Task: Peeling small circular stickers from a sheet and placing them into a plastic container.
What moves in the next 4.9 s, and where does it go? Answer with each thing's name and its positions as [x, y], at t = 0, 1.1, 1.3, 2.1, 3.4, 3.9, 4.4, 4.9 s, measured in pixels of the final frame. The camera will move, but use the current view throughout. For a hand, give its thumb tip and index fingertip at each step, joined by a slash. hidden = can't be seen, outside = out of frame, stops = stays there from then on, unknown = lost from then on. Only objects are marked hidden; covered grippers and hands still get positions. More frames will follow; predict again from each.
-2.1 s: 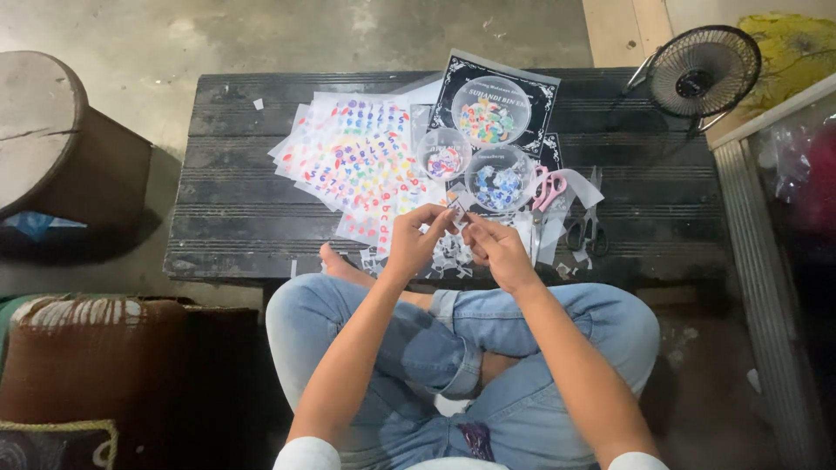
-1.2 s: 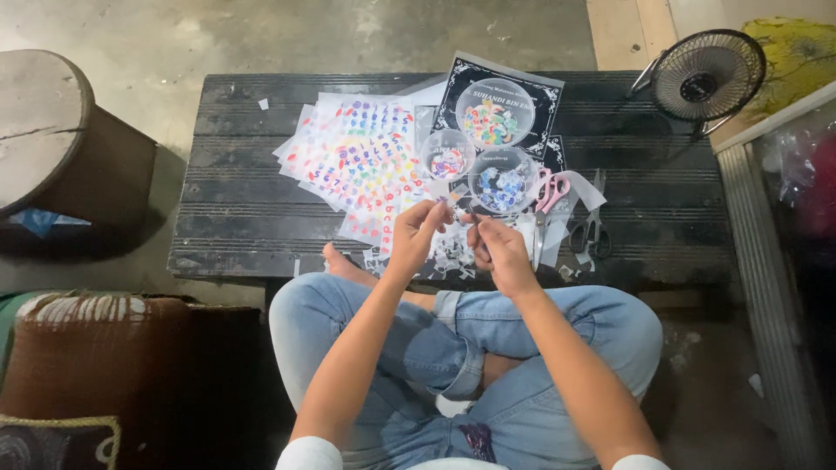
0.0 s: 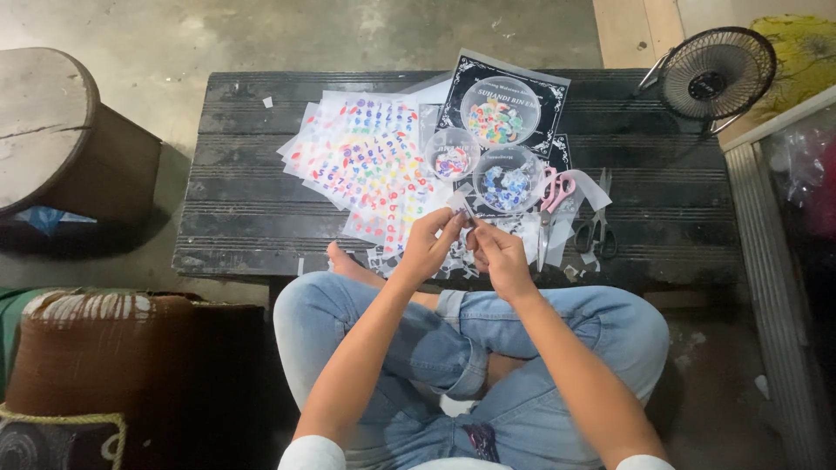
right hand: [481, 231]/[465, 228] [482, 227]/[467, 237] [482, 226]/[471, 248] [480, 226]/[465, 226] [476, 224]/[470, 248] stops

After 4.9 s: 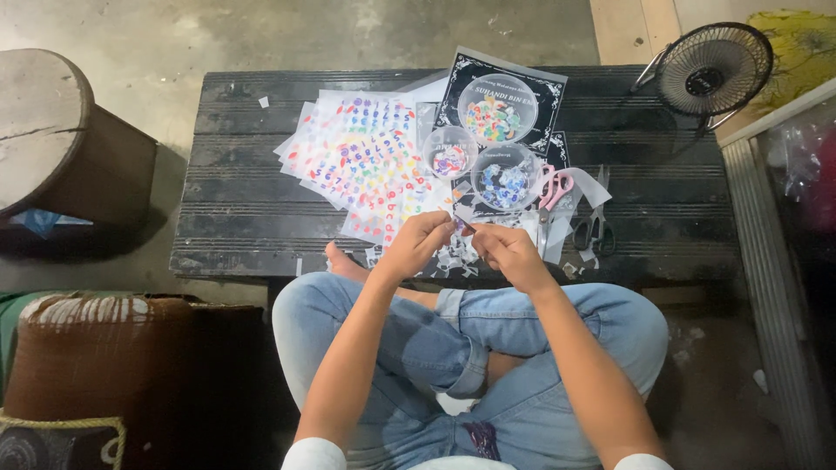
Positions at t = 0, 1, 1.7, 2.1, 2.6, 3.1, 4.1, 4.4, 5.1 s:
left hand: [452, 223]/[447, 243] [453, 225]/[449, 243] [455, 225]/[448, 244] [454, 227]/[447, 245] [459, 223]/[455, 242] [463, 224]/[457, 244] [468, 226]/[469, 225] [467, 228]/[463, 231] [464, 228]/[457, 241]
right hand: [478, 227]/[475, 249] [479, 230]/[475, 254] [479, 235]/[465, 242] [481, 234]/[466, 244] [480, 224]/[465, 242] [481, 228]/[463, 226] [480, 226]/[468, 228] [474, 226]/[464, 221] [485, 229]/[466, 229]

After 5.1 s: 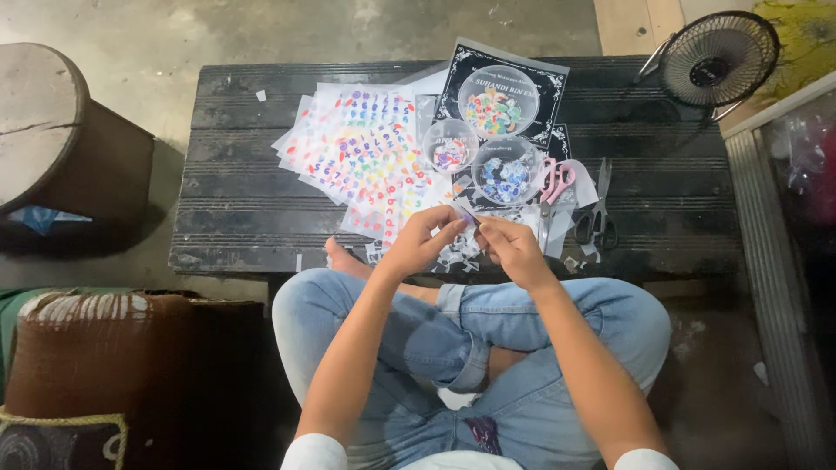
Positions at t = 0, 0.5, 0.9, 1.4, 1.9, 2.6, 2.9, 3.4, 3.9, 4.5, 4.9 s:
small purple sticker cutout: [468, 218] [468, 224] [466, 225] [467, 234] [465, 237] [463, 226] [464, 225] [464, 233] [464, 231] stops
left hand: [465, 223]/[458, 236] [464, 229]/[458, 242] [462, 229]/[459, 244] [462, 235]/[455, 254] [461, 237]/[446, 258] [463, 231]/[459, 250] [465, 229]/[461, 249] [462, 235]/[457, 255] [461, 233]/[459, 252] [460, 227]/[452, 241] [454, 228]/[445, 245]
right hand: [486, 224]/[467, 223] [486, 229]/[468, 225] [483, 228]/[468, 241] [485, 235]/[473, 247] [488, 240]/[471, 237] [480, 233]/[464, 230] [481, 232]/[466, 225] [481, 237]/[466, 235] [480, 235]/[465, 231] [483, 230]/[466, 232] [482, 236]/[469, 246]

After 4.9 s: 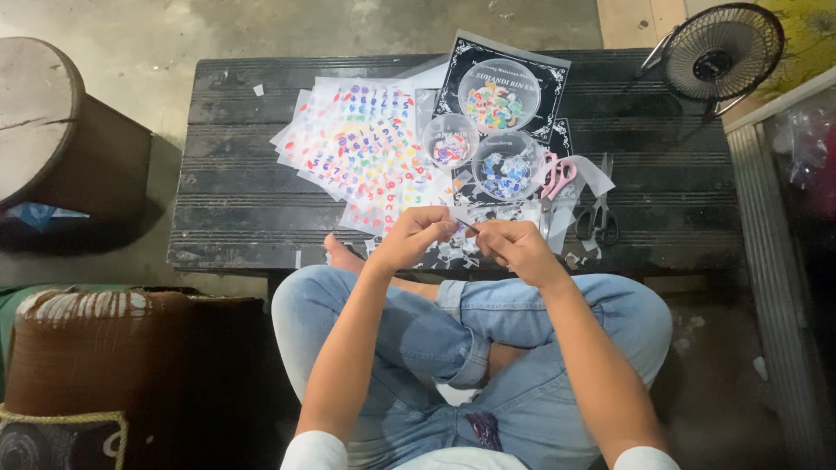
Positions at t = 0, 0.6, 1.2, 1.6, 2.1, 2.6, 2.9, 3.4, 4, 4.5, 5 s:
small dark metal snips: [469, 226] [468, 228] [471, 224] [475, 219] [472, 211] [479, 212] [478, 211] [511, 208] [511, 220] [498, 219] [547, 198]
small purple sticker cutout: [460, 223] [459, 227] [463, 221] [466, 217] [460, 203] [460, 201] [453, 196] [478, 221] [482, 216] [476, 216] [460, 203]
left hand: [454, 224]/[445, 241] [455, 228]/[447, 244] [456, 221]/[445, 239] [461, 218]/[457, 230] [458, 207]/[458, 210] [458, 206]/[460, 215] [453, 201]/[452, 209] [478, 227]/[476, 229] [483, 229]/[479, 216] [474, 218]/[476, 219] [460, 212]/[461, 215]
right hand: [483, 232]/[469, 242] [485, 235]/[472, 240] [481, 229]/[469, 239] [484, 222]/[470, 231] [482, 220]/[476, 245] [490, 220]/[475, 214] [489, 219]/[472, 213] [491, 217]/[488, 216] [494, 211]/[495, 214] [497, 207]/[488, 209] [533, 188]/[533, 192]

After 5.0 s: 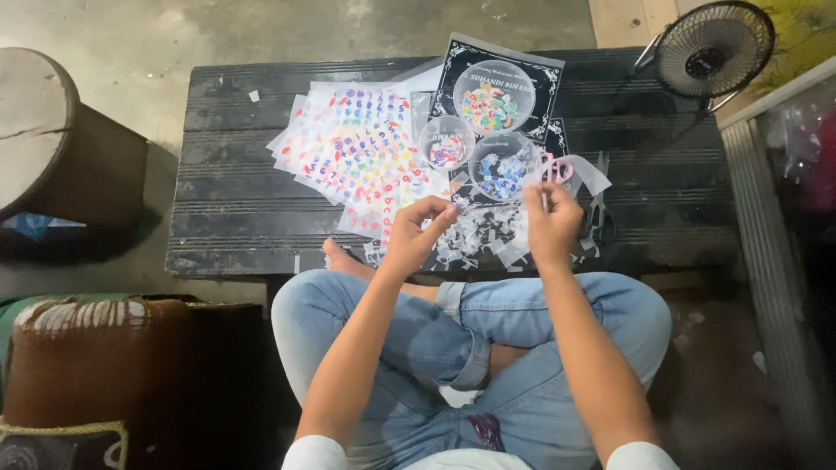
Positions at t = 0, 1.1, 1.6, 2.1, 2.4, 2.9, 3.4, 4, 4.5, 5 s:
small dark metal snips: [545, 198] [468, 207] [470, 210] [470, 211] [470, 211] [469, 211] [468, 209] [470, 211] [493, 209] [491, 210]
small purple sticker cutout: [458, 205] [449, 192] [460, 203] [459, 202] [459, 201] [460, 203] [460, 202] [464, 211] [472, 217] [478, 212]
left hand: [459, 213]/[459, 216] [446, 198]/[444, 200] [456, 209]/[455, 211] [458, 209]/[456, 212] [459, 210]/[457, 213] [459, 210]/[457, 213] [458, 210]/[456, 213] [465, 216]/[462, 215] [470, 223]/[468, 220] [477, 219]/[476, 218]
right hand: [530, 188]/[530, 193] [473, 206]/[466, 234] [476, 208]/[467, 233] [478, 213]/[464, 222] [477, 211]/[468, 231] [480, 213]/[469, 230] [480, 214]/[472, 233] [481, 217]/[472, 233] [482, 217]/[474, 213] [483, 220]/[478, 218]

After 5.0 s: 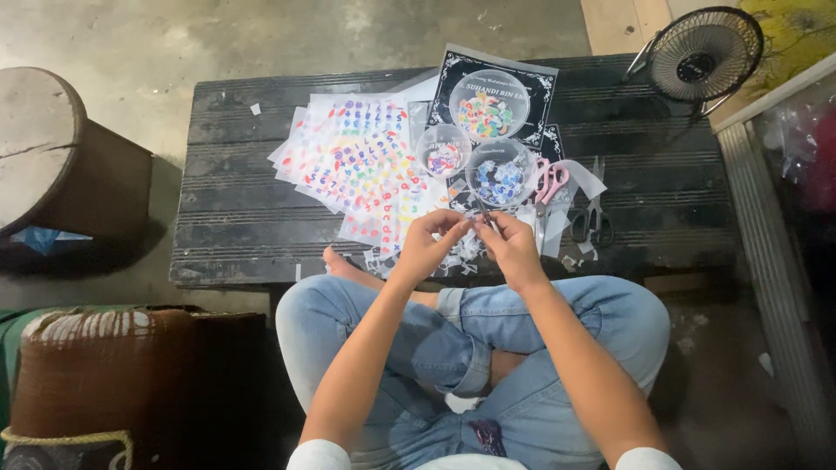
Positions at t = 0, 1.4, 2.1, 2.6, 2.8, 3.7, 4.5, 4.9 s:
small dark metal snips: [486, 215] [467, 216] [466, 216] [468, 216] [468, 216] [472, 216] [487, 220] [484, 219]
small purple sticker cutout: [473, 218] [454, 207] [453, 205] [455, 206] [455, 206] [456, 206] [474, 221] [476, 221]
left hand: [472, 224]/[471, 224] [454, 211]/[452, 216] [450, 210]/[450, 213] [453, 211]/[452, 215] [453, 211]/[452, 215] [458, 214]/[457, 217] [474, 227]/[470, 229] [475, 224]/[472, 220]

